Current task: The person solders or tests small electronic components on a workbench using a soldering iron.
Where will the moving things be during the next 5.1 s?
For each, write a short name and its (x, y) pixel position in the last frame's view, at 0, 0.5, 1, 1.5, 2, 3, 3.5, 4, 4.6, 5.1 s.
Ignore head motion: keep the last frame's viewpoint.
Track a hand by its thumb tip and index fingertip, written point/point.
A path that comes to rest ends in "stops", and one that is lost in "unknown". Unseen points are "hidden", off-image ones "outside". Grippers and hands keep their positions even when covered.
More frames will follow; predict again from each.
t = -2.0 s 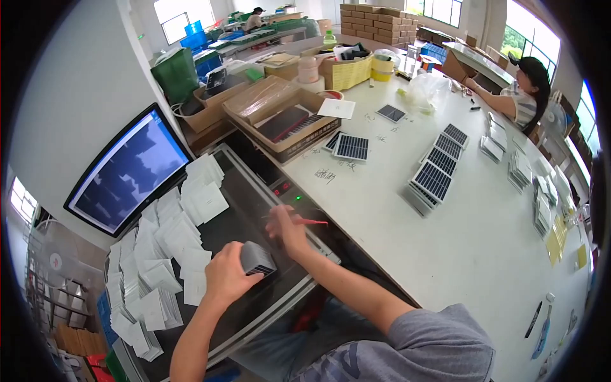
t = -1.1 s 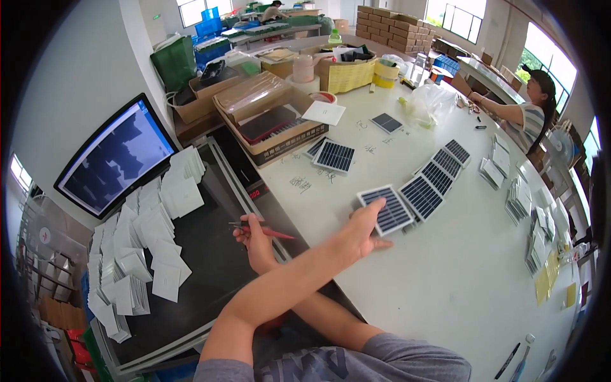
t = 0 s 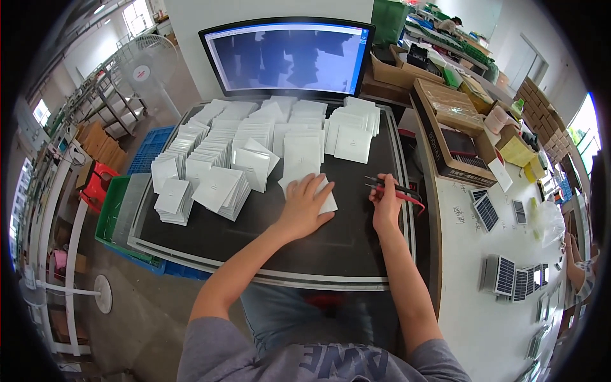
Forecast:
red and black test probes: (395, 191) (395, 192) (395, 193) (390, 195) (375, 197) (382, 185) (384, 186) (381, 182) (372, 188) (372, 187)
white-backed square solar panel: (317, 196) (313, 157) (310, 162) (328, 179) (350, 201) (338, 245) stops
white-backed square solar panel: hidden hidden hidden hidden (306, 167) (313, 169) (346, 190) stops
left hand: (328, 214)/(329, 184) (328, 169)/(328, 140) (309, 181)/(304, 148) (323, 204)/(325, 167) (345, 222)/(346, 188) (328, 194)/(317, 167) (344, 206)/(339, 181) (339, 207)/(336, 180) (344, 211)/(340, 179) (344, 213)/(339, 180)
right hand: (389, 176)/(379, 178) (391, 178)/(380, 180) (393, 179)/(383, 182) (375, 182)/(369, 188) (360, 188)/(356, 196) (376, 170)/(365, 177) (376, 170)/(367, 174) (371, 168)/(362, 177) (357, 178)/(356, 187) (357, 178)/(355, 187)

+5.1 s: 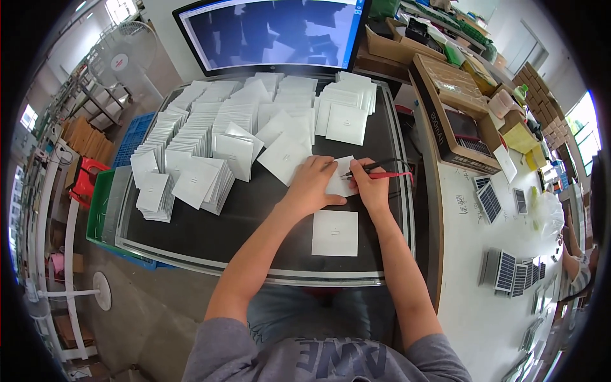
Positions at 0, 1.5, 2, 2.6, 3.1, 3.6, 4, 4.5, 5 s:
red and black test probes: (370, 172) (385, 170) (390, 170) (371, 171) (381, 171) (388, 170) (389, 171) (382, 171) (389, 171)
white-backed square solar panel: (341, 178) (336, 224) (336, 224) (336, 224) (336, 224) hidden hidden hidden hidden
white-backed square solar panel: (284, 159) (284, 158) (332, 173) (340, 180) (340, 178) (342, 224) stops
white-backed square solar panel: (277, 130) (277, 130) (277, 130) (277, 130) (277, 130) (282, 148) (348, 179) stops
left hand: (340, 200)/(334, 164) (318, 193)/(305, 161) (343, 184)/(333, 162) (327, 195)/(335, 162) (332, 198)/(338, 165) (315, 165)/(296, 134) (331, 189)/(342, 175) (338, 196)/(354, 160) (339, 197)/(351, 164)
right hand: (354, 162)/(352, 172) (376, 154)/(370, 162) (381, 153)/(373, 162) (353, 161)/(353, 171) (367, 156)/(363, 166) (379, 153)/(372, 163) (377, 154)/(371, 163) (367, 160)/(364, 169) (373, 157)/(369, 167)

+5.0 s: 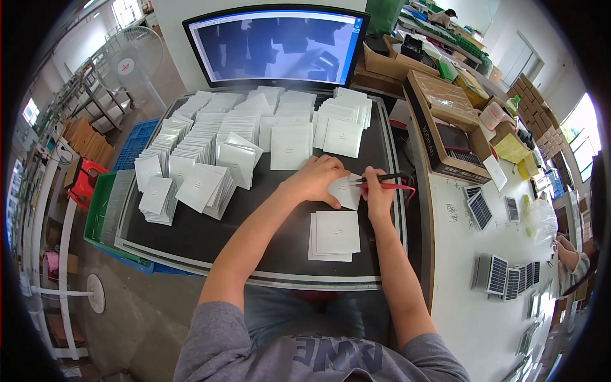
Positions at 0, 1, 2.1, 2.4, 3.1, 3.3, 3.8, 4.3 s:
red and black test probes: (382, 181) (376, 180) (382, 174) (393, 175) (389, 177) (377, 175) (374, 177) (390, 176)
white-backed square solar panel: (346, 191) (336, 227) (336, 227) hidden hidden hidden hidden hidden
white-backed square solar panel: (342, 138) (335, 180) (337, 179) (340, 229) (337, 237) stops
white-backed square solar panel: hidden (342, 137) (342, 137) (342, 137) (350, 169) (351, 183) (350, 186) (349, 217)
left hand: (335, 206)/(346, 175) (338, 199)/(335, 169) (336, 197)/(335, 169) (340, 246)/(340, 213) (350, 188)/(346, 158) (343, 201)/(346, 174) (342, 201)/(348, 175) (341, 226)/(345, 204)
right hand: (367, 169)/(363, 178) (361, 168)/(358, 177) (373, 159)/(367, 168) (389, 160)/(381, 168) (381, 161)/(375, 171) (366, 164)/(362, 174) (358, 167)/(357, 175) (385, 160)/(377, 169)

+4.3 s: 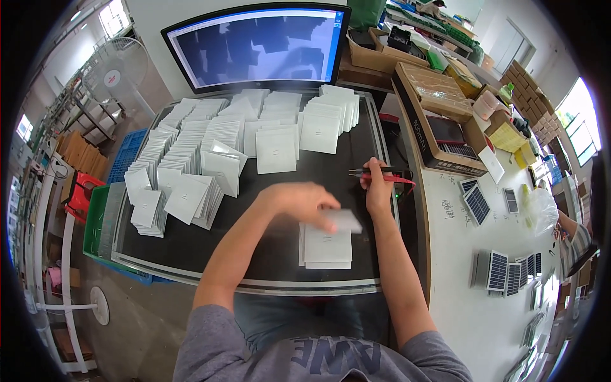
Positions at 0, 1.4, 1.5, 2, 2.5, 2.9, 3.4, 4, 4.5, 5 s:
red and black test probes: (380, 175) (360, 177) (366, 176) (378, 173) (381, 174) (376, 174) (365, 174) (379, 174) (377, 173) (369, 174)
white-backed square solar panel: (339, 221) (329, 235) (329, 235) hidden hidden hidden hidden hidden hidden hidden
white-backed square solar panel: (319, 135) (336, 186) (339, 186) (329, 233) (329, 233) (329, 233) (329, 233) (329, 233) hidden hidden
white-backed square solar panel: hidden (314, 132) (314, 132) (314, 132) (343, 178) (342, 184) (341, 186) (336, 182) (324, 226) (324, 226)
white-backed square solar panel: hidden hidden hidden hidden (316, 133) (316, 133) (316, 133) (316, 133) (312, 133) (341, 180)
left hand: (330, 230)/(334, 207) (327, 203)/(335, 174) (328, 203)/(335, 175) (330, 187)/(322, 155) (335, 191)/(327, 173) (330, 203)/(334, 181) (329, 206)/(337, 172) (325, 206)/(333, 171) (331, 162)/(317, 128) (334, 199)/(339, 172)
right hand: (373, 158)/(367, 168) (343, 168)/(343, 177) (351, 165)/(349, 175) (370, 157)/(363, 167) (373, 157)/(366, 166) (366, 160)/(360, 169) (350, 167)/(349, 176) (368, 161)/(363, 169) (368, 160)/(362, 169) (356, 162)/(353, 172)

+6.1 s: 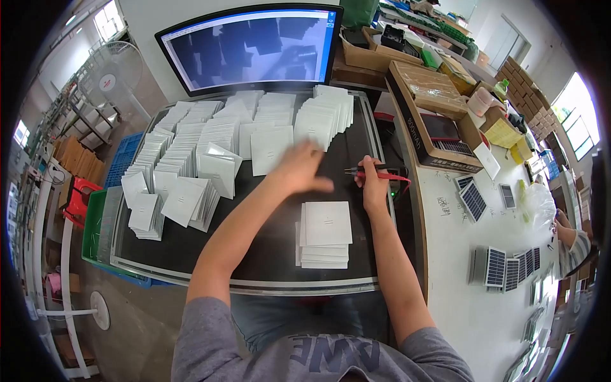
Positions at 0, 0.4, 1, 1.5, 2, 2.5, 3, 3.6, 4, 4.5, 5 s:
red and black test probes: (374, 172) (368, 173) (365, 174) (374, 172) (375, 171) (364, 173) (362, 175) (375, 172) (365, 172) (360, 173) (376, 172)
white-backed square solar panel: (311, 130) (342, 181) (340, 181) (326, 220) (326, 220) (326, 220) (326, 220) hidden hidden hidden hidden
white-backed square solar panel: hidden (314, 130) (314, 130) (314, 130) (327, 171) (334, 179) (337, 179) (327, 219) (327, 219) (327, 219) hidden
white-backed square solar panel: hidden hidden hidden hidden (314, 129) (314, 129) (314, 129) (311, 130) (337, 175) (336, 177) (328, 216)
left hand: (325, 193)/(322, 159) (334, 197)/(336, 170) (329, 199)/(337, 173) (329, 198)/(326, 170) (319, 179)/(326, 168) (327, 194)/(332, 164) (333, 199)/(336, 164) (328, 161)/(316, 124) (331, 195)/(332, 166) (328, 195)/(334, 167) (320, 226)/(328, 192)
right hand: (368, 157)/(361, 166) (356, 161)/(353, 172) (352, 163)/(350, 172) (367, 157)/(360, 166) (367, 156)/(361, 165) (350, 161)/(348, 171) (346, 164)/(345, 171) (367, 156)/(361, 165) (353, 160)/(351, 171) (345, 164)/(346, 170) (368, 156)/(361, 166)

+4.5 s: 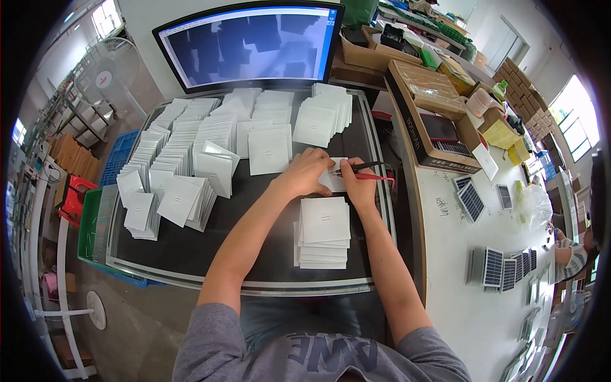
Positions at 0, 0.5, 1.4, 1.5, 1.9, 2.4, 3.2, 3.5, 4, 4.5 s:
red and black test probes: (358, 172) (374, 171) (360, 169) (360, 168) (374, 168) (369, 168) (349, 167) (349, 169) (404, 168) (368, 162)
white-backed square solar panel: (333, 176) (326, 216) (321, 220) (321, 220) (321, 220) hidden hidden hidden hidden hidden
white-backed square solar panel: (312, 127) (312, 127) (332, 173) (332, 172) (329, 172) (325, 213) (325, 213) (325, 213) hidden hidden
white-backed square solar panel: hidden hidden (312, 128) (312, 128) (312, 128) (312, 129) (325, 172) (325, 173) (332, 214) (323, 228)
white-backed square solar panel: hidden hidden hidden hidden hidden hidden (315, 126) (315, 126) (315, 126) (317, 142)
left hand: (325, 194)/(331, 166) (318, 226)/(325, 192) (323, 192)/(323, 167) (322, 192)/(324, 166) (320, 191)/(321, 163) (322, 161)/(316, 130) (313, 189)/(317, 166) (313, 189)/(318, 166) (321, 222)/(330, 193) (323, 163)/(314, 138)
right hand: (343, 162)/(343, 169) (366, 155)/(359, 164) (344, 158)/(344, 165) (343, 157)/(344, 163) (364, 153)/(358, 162) (359, 154)/(353, 160) (331, 160)/(333, 165) (329, 162)/(332, 165) (403, 152)/(392, 151) (359, 148)/(354, 156)

